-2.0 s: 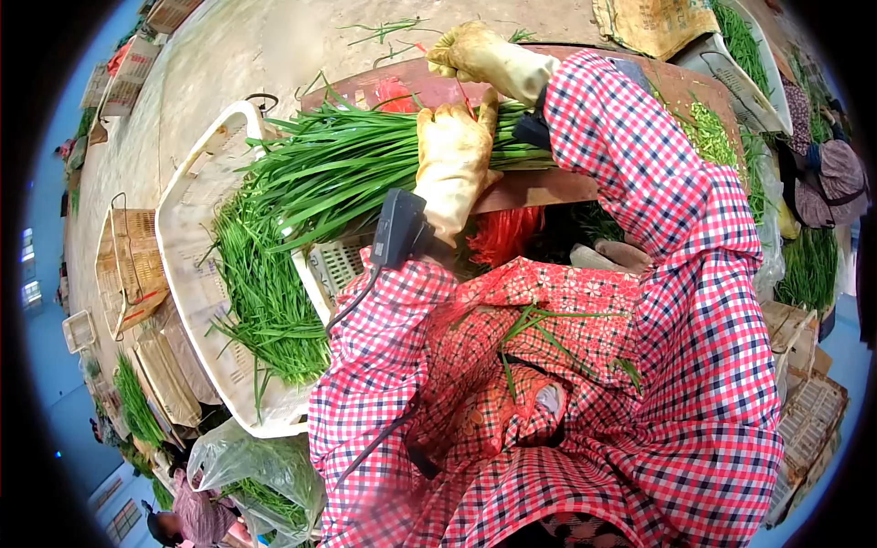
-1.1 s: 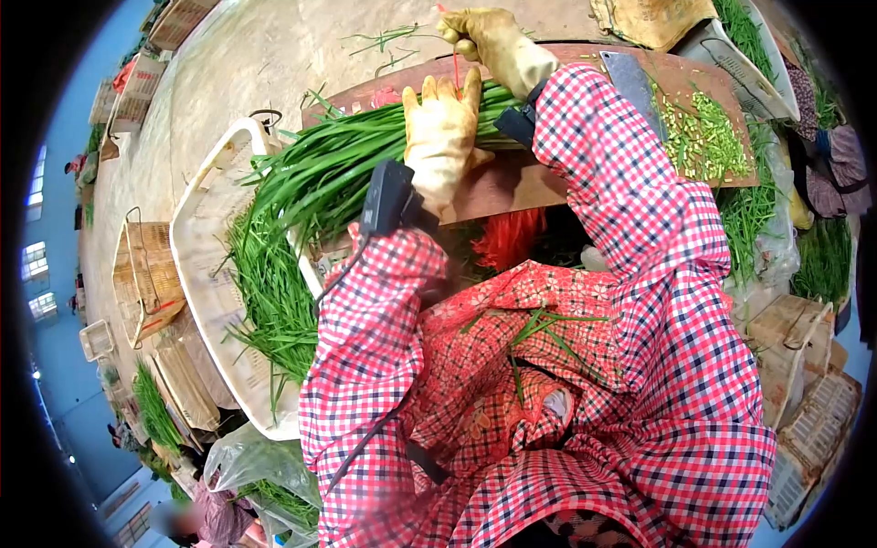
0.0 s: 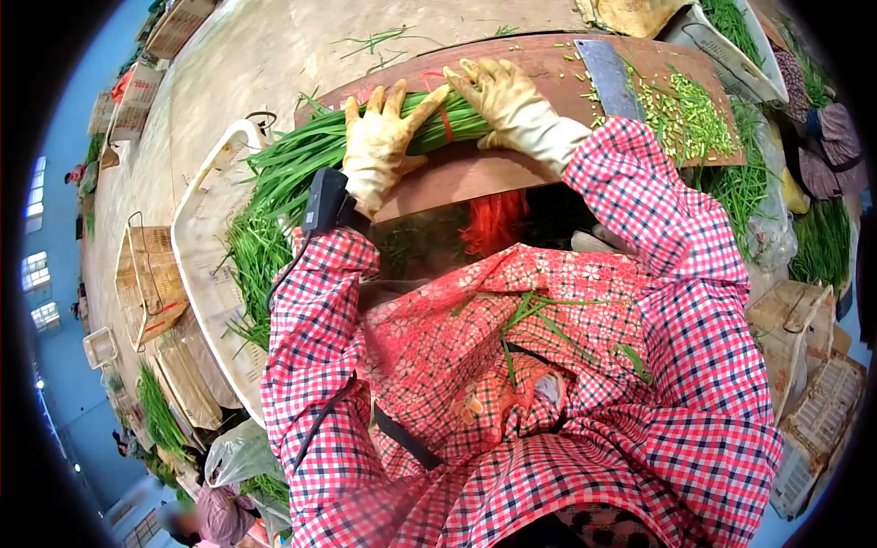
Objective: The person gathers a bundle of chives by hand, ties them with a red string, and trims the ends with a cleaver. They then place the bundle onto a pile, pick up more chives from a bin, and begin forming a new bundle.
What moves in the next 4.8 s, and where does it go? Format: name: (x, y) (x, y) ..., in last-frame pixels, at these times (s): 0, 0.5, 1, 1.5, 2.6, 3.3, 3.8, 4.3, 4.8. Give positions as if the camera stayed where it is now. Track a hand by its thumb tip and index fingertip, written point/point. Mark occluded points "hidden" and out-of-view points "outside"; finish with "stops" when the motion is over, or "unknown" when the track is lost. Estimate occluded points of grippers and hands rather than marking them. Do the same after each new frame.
bundle of green chives: (373, 130) (407, 140) (431, 114) (418, 61) (342, 23) (428, 17) (368, 112) (387, 148) (386, 143)
red string: (447, 123) (433, 134) (497, 208) hidden (522, 193) (485, 161) (425, 92) (446, 131) (502, 84)
left hand: (419, 152)/(441, 86) (425, 185)/(462, 157) (476, 186)/(467, 151) (452, 108)/(458, 74) (436, 91)/(408, 58) (425, 86)/(401, 42) (343, 133)/(329, 118) (344, 202)/(363, 204) (486, 165)/(476, 87)
right hand: (481, 137)/(452, 63) (470, 179)/(497, 152) (523, 191)/(532, 110) (513, 52)/outside (323, 63)/(349, 6) unknown

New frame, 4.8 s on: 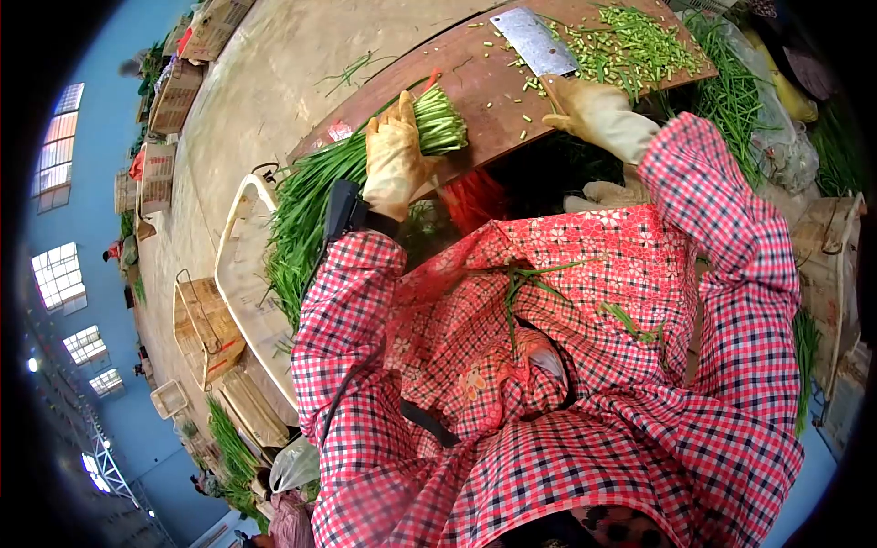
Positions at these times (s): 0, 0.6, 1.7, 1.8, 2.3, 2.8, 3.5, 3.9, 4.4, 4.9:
cleaver with wooden handle: (537, 47) (537, 40) (453, 124) (455, 124) (454, 126) (454, 126) (435, 87) (459, 115) (450, 97) (453, 87)
left hand: (441, 158)/(404, 95) (434, 148)/(412, 105) (446, 144)/(416, 106) (446, 148)/(416, 101) (443, 160)/(414, 87) (444, 145)/(421, 111) (442, 144)/(425, 119) (444, 143)/(422, 123) (447, 145)/(422, 117) (431, 165)/(394, 103)
right hand: (558, 118)/(569, 87) (557, 86)/(563, 58) (512, 199)/(504, 192) (504, 204)/(499, 196) (496, 206)/(498, 198) (489, 201)/(497, 193) (473, 148)/(477, 148) (496, 184)/(501, 178) (476, 164)/(486, 161) (490, 137)/(494, 134)

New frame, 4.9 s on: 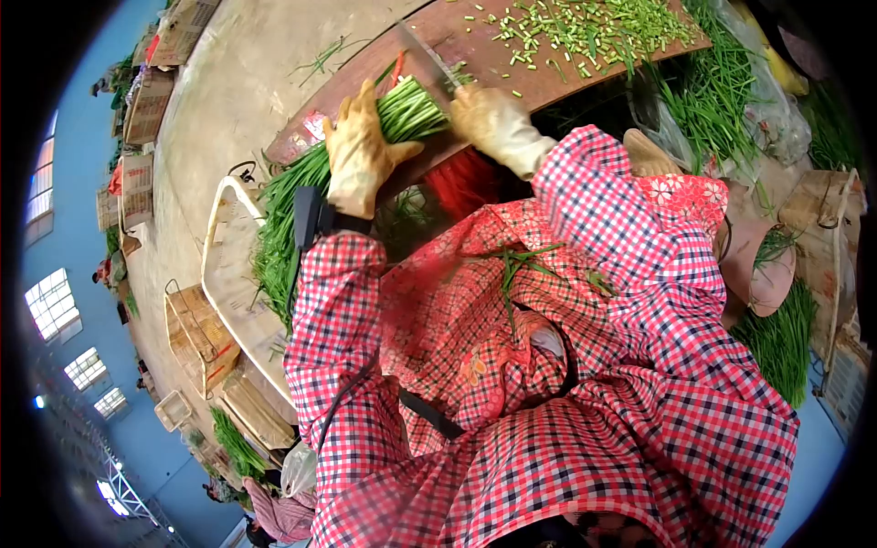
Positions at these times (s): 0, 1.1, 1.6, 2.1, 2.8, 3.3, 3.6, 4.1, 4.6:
bundle of green chives: (322, 164) (375, 156) (411, 183) (412, 220) (482, 228) (493, 128) hidden (818, 415) (728, 414)
red string: (397, 68) (364, 198) (407, 232) (417, 239) (493, 249) (475, 15) hidden (848, 381) (749, 428)
cleaver with wooden handle: (430, 64) (366, 47) stops
left hand: (412, 148)/(368, 86) (422, 172)/(351, 148) (448, 219)/(387, 175) (450, 252)/(400, 192) (511, 274)/(477, 173) (365, 93)/(410, 30) unknown
right hand: (473, 113)/(477, 110) (425, 175)/(433, 163) (649, 149)/(625, 74) (613, 102)/(622, 98) unknown

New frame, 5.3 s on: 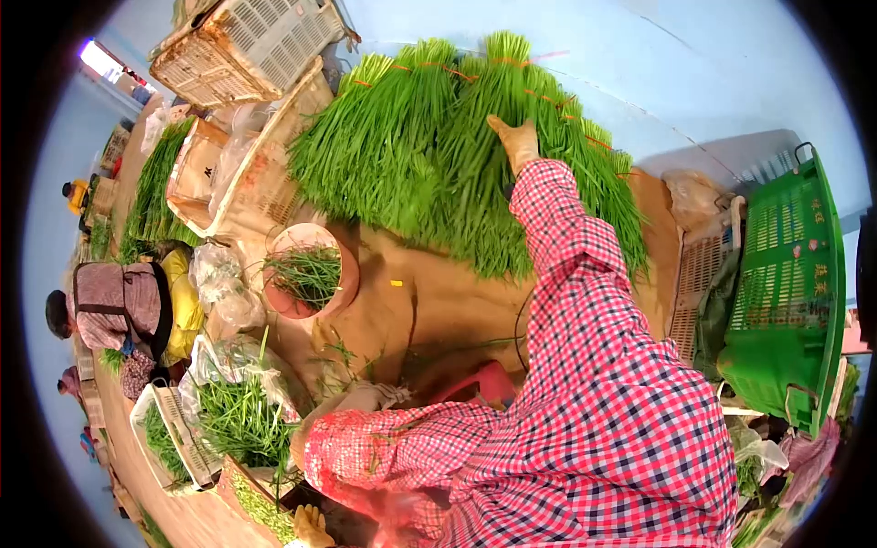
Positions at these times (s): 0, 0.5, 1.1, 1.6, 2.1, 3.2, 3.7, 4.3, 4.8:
bundle of green chives: (500, 137) (495, 157) stops
red string: (511, 62) (487, 74) stops
left hand: (295, 512)/(297, 504) (310, 529)/(313, 523) outside outside outside outside/(334, 540) stops
right hand: (494, 144)/(495, 120) (468, 284)/(462, 293) (427, 201)/(421, 194) (480, 186)/(477, 173) (487, 167)/(481, 166) (477, 170)/(473, 171) (452, 216)/(455, 219) (462, 187)/(459, 188) (456, 182)/(460, 186)

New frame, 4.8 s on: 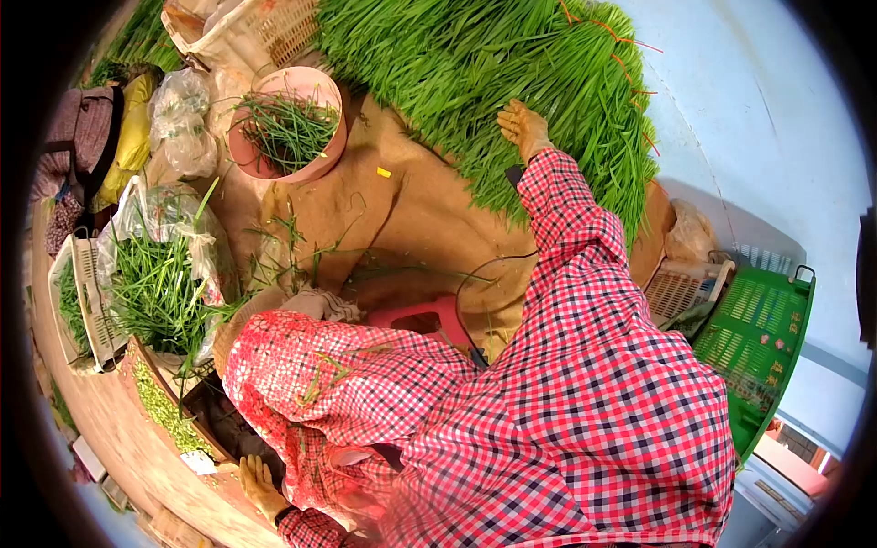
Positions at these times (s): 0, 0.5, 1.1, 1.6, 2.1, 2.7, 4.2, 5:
red string: hidden hidden hidden hidden hidden hidden (252, 422) (224, 487)
left hand: (240, 476)/(241, 458) (240, 476)/(242, 459) (238, 481)/(238, 466) (251, 525)/(245, 510) outside outside (266, 465)/(271, 453) (244, 518)/(235, 495)
right hand: (514, 100)/(508, 106) (513, 107)/(510, 105) (469, 135)/(467, 136) (217, 317)/(209, 307) (298, 434)/(290, 424) (264, 350)/(255, 340) (264, 410)/(263, 406) (219, 477)/(218, 473)

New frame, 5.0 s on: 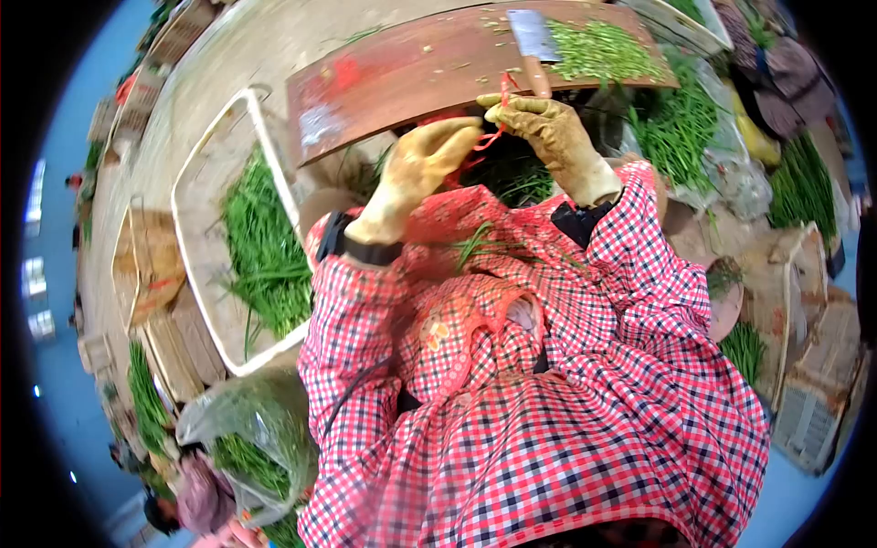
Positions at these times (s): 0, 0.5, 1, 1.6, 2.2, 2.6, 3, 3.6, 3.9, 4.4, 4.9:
red string: (499, 116) (336, 186) (241, 131) (462, 105) (509, 97) (456, 140) (443, 81) (454, 105) (474, 136) (448, 101) (448, 101)
left hand: (467, 132)/(481, 127) (318, 128)/(326, 145) (259, 127)/(271, 131) (457, 131)/(446, 129) (425, 131)/(432, 118) (361, 86)/(376, 84) (442, 73)/(446, 74) (435, 66)/(422, 54) (456, 71)/(455, 65) (278, 171)/(280, 156) (338, 271)/(346, 254)
right hand: (506, 114)/(491, 107) (362, 316)/(345, 282) (289, 412)/(271, 409) (500, 85)/(465, 88) (486, 91)/(467, 86) (486, 229)/(476, 222) (448, 69)/(449, 52) (426, 43)/(430, 46) (464, 25)/(466, 16) (482, 82)/(476, 77) (457, 123)/(453, 119)

